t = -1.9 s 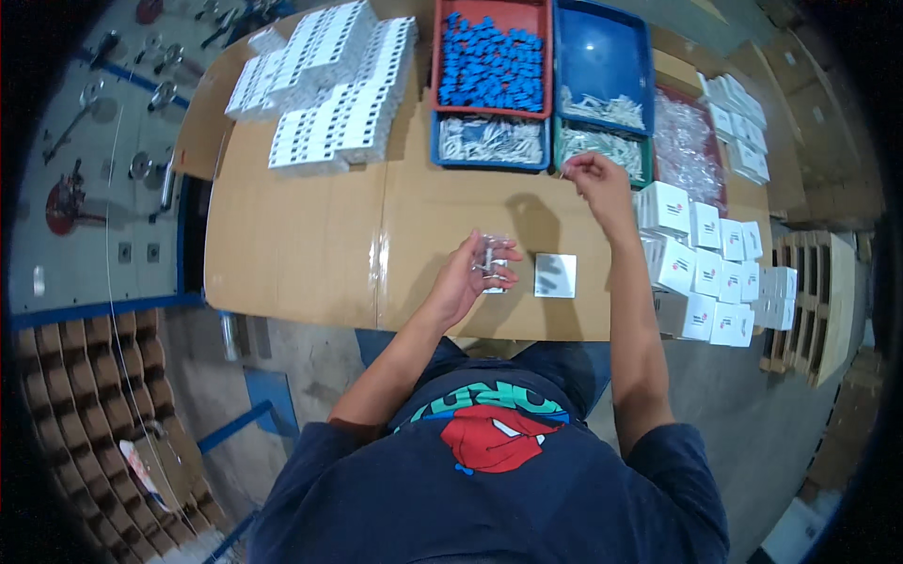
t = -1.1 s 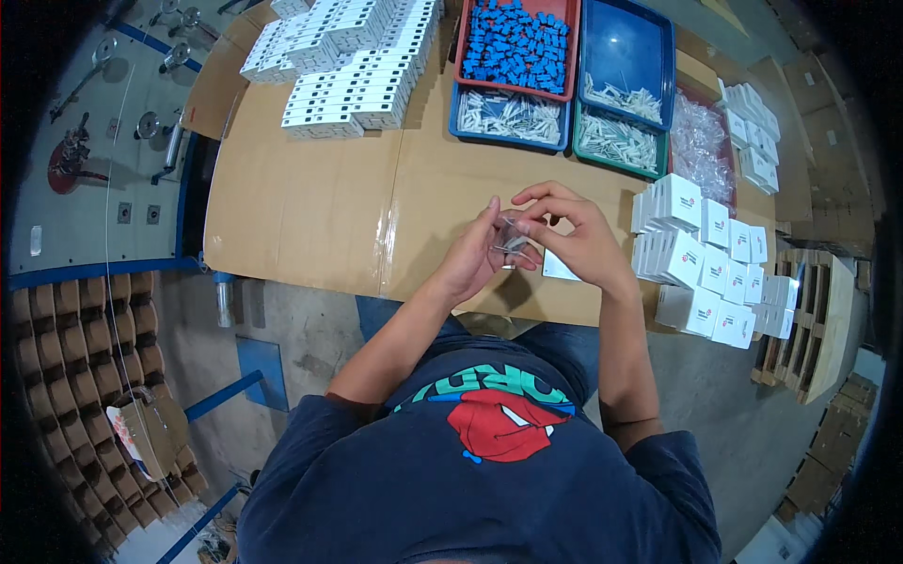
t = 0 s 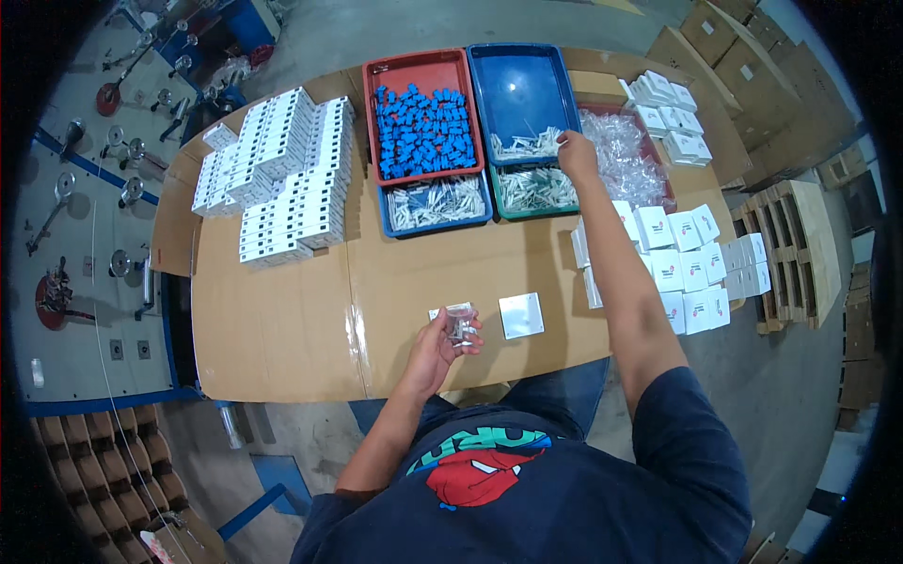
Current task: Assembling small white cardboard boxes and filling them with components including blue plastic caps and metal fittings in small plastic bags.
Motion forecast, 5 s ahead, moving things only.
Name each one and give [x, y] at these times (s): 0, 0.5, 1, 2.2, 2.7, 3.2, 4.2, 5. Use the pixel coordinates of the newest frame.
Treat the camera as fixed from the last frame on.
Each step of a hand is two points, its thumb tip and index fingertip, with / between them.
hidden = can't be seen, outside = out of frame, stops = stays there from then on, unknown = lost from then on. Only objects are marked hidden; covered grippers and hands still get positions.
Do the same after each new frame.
small clear plastic bag: [461, 329] [459, 324] [454, 306] [455, 287] [451, 279] [440, 315] [429, 320] [432, 310]
small white fitting: hidden [548, 133] [521, 176] hidden hidden hidden hidden hidden
left hand: [438, 308]/[473, 313] [438, 306]/[470, 311] [429, 290]/[465, 292] [402, 286]/[447, 274] [414, 285]/[445, 268] [471, 308]/[434, 276] [450, 316]/[434, 299] [452, 308]/[435, 288]
right hand: [565, 147]/[559, 139] [549, 133]/[550, 131] [523, 177]/[522, 171] [470, 284]/[465, 275] [467, 274]/[466, 267] [450, 309]/[449, 301] [468, 193]/[462, 190] [455, 278]/[457, 269]

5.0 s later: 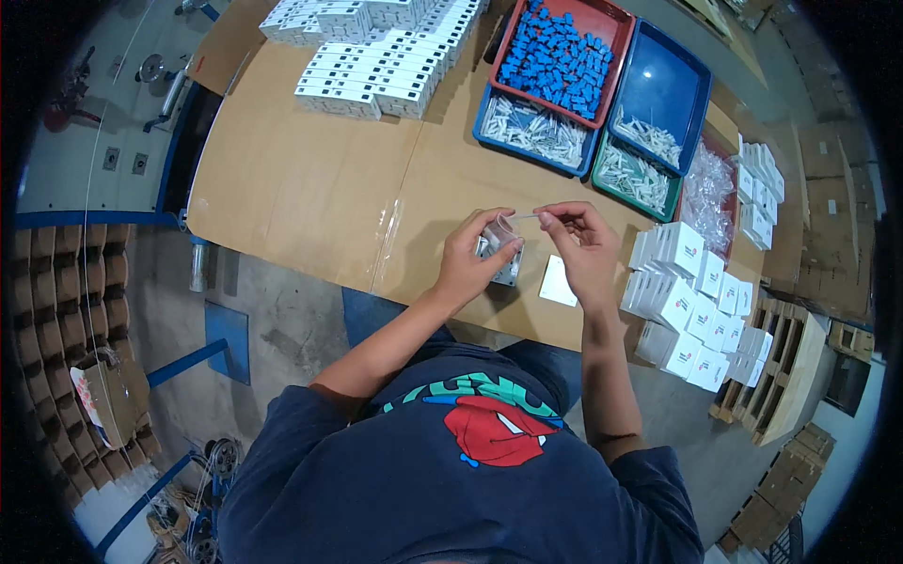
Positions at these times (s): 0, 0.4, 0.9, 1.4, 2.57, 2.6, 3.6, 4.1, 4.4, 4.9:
small clear plastic bag: [495, 235] [496, 236] [498, 238] [505, 239] [534, 227] [534, 227] [535, 235] stops
left hand: [518, 244]/[510, 215] [516, 246]/[511, 213] [522, 245]/[513, 209] [523, 249]/[523, 213] [518, 225]/[517, 215] [516, 225]/[516, 213] [519, 224]/[518, 215] [525, 227]/[526, 217] stops
right hand: [542, 218]/[547, 210] [548, 233]/[551, 228] [548, 246]/[550, 237] [528, 241]/[530, 231] [556, 232]/[560, 216] [556, 233]/[561, 216] [553, 235]/[554, 228] [552, 235]/[550, 226] [552, 231]/[552, 225] [543, 237]/[542, 230]

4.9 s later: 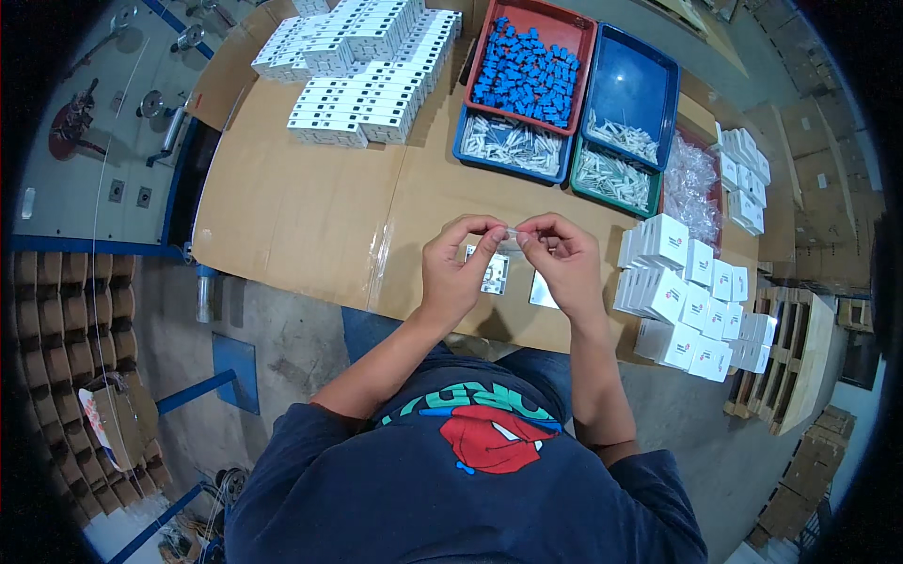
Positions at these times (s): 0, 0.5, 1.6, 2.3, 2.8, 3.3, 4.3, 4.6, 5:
small clear plastic bag: [509, 241] [508, 250] [490, 274] [488, 276] [491, 279] [490, 278] [484, 281] [484, 277] [482, 271]
left hand: [499, 234]/[498, 228] [506, 242]/[505, 232] [480, 275]/[486, 266] [478, 277]/[478, 269] [486, 294]/[487, 279] [485, 300]/[489, 280] [483, 301]/[482, 280] [483, 300]/[481, 278] [483, 297]/[473, 253]
right hand: [519, 238]/[517, 231] [517, 240]/[515, 235] [504, 281]/[504, 274] [498, 285]/[498, 279] [498, 281]/[502, 277] [499, 290]/[502, 284] [494, 301]/[493, 288] [496, 300]/[493, 288] [501, 289]/[500, 279]

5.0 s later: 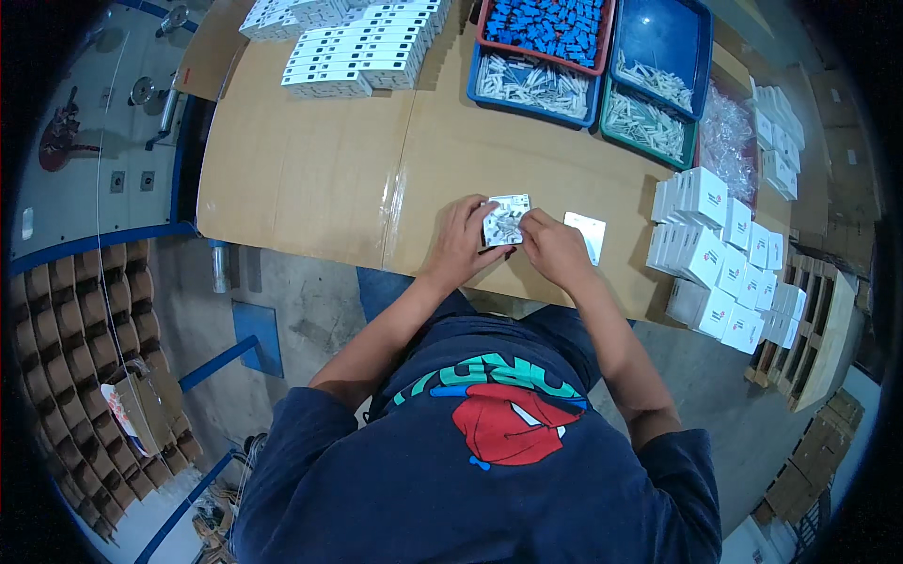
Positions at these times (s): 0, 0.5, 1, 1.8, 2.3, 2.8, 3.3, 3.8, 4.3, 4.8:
small clear plastic bag: [506, 221] [507, 224] [507, 224] [507, 224] [507, 224] [507, 224] [507, 224] [507, 224] [507, 224] [492, 206]
white square box base: [505, 220] [507, 220] [507, 220] [507, 220] [507, 220] [507, 220] [507, 220] [507, 220] [507, 220] [491, 204]
blue plastic cap: hidden hidden hidden [593, 66] [579, 139] [509, 200] [499, 204] [498, 202] [501, 202] [477, 186]
left hand: [508, 250]/[495, 202] [501, 250]/[484, 191] [505, 247]/[481, 191] [502, 247]/[480, 192] [505, 241]/[481, 184] stops
right hand: [527, 241]/[526, 229] [565, 171]/[562, 165] [589, 54]/[580, 36] [603, 74]/[600, 58] [584, 155]/[580, 123] [509, 212]/[506, 188] [504, 215]/[496, 192] [503, 213]/[497, 193] [506, 215]/[499, 188] [586, 253]/[605, 251]

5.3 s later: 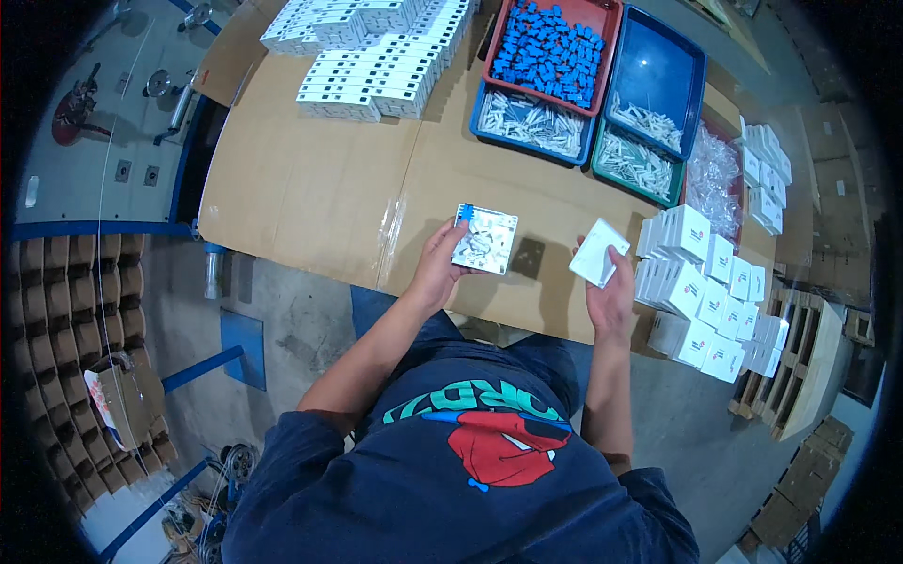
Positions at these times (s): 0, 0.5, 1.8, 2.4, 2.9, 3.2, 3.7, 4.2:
small clear plastic bag: [485, 243] [504, 245] hidden hidden hidden hidden hidden hidden
white square box base: [484, 240] [504, 241] hidden [500, 242] [507, 244] [519, 243] [520, 254] [530, 263]
white square lid with logo: [598, 252] [607, 238] [506, 253] [505, 251] [512, 245] [516, 249] [517, 265] [527, 275]
blue plastic cap: [466, 213] [484, 216] hidden hidden hidden hidden hidden hidden
left hand: [461, 223]/[475, 217] [467, 211]/[508, 203] unknown
right hand: [612, 249]/[605, 230] [639, 235]/[612, 201] [502, 288]/[516, 213] [501, 288]/[513, 212] [502, 280]/[525, 200] [522, 283]/[522, 252] [524, 290]/[524, 260] [547, 273]/[555, 241]

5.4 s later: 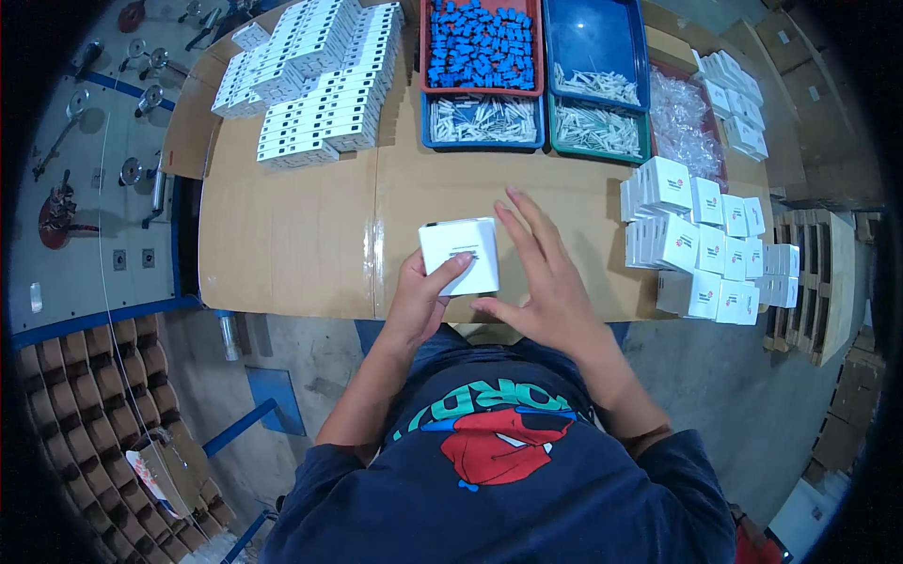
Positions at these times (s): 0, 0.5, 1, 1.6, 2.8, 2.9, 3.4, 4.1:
white square box base: [459, 254] [480, 256] [476, 250] [479, 250] [514, 256] [520, 252] [525, 232] [529, 239]
white square lid with logo: [461, 258] [484, 257] [485, 252] [484, 251] [514, 271] [519, 267] [527, 245] [540, 248]
left hand: [461, 256]/[461, 234] [445, 225]/[487, 209] [443, 224]/[485, 208] [444, 224]/[483, 205] [515, 285]/[506, 243] [524, 284]/[512, 238] [528, 259]/[514, 212] [536, 273]/[516, 223]
right hand: [484, 289]/[508, 203] [489, 300]/[484, 216] [491, 295]/[483, 210] [490, 298]/[483, 212] [580, 191]/[526, 226] [586, 189]/[529, 224] [601, 169]/[532, 197] [609, 169]/[538, 205]

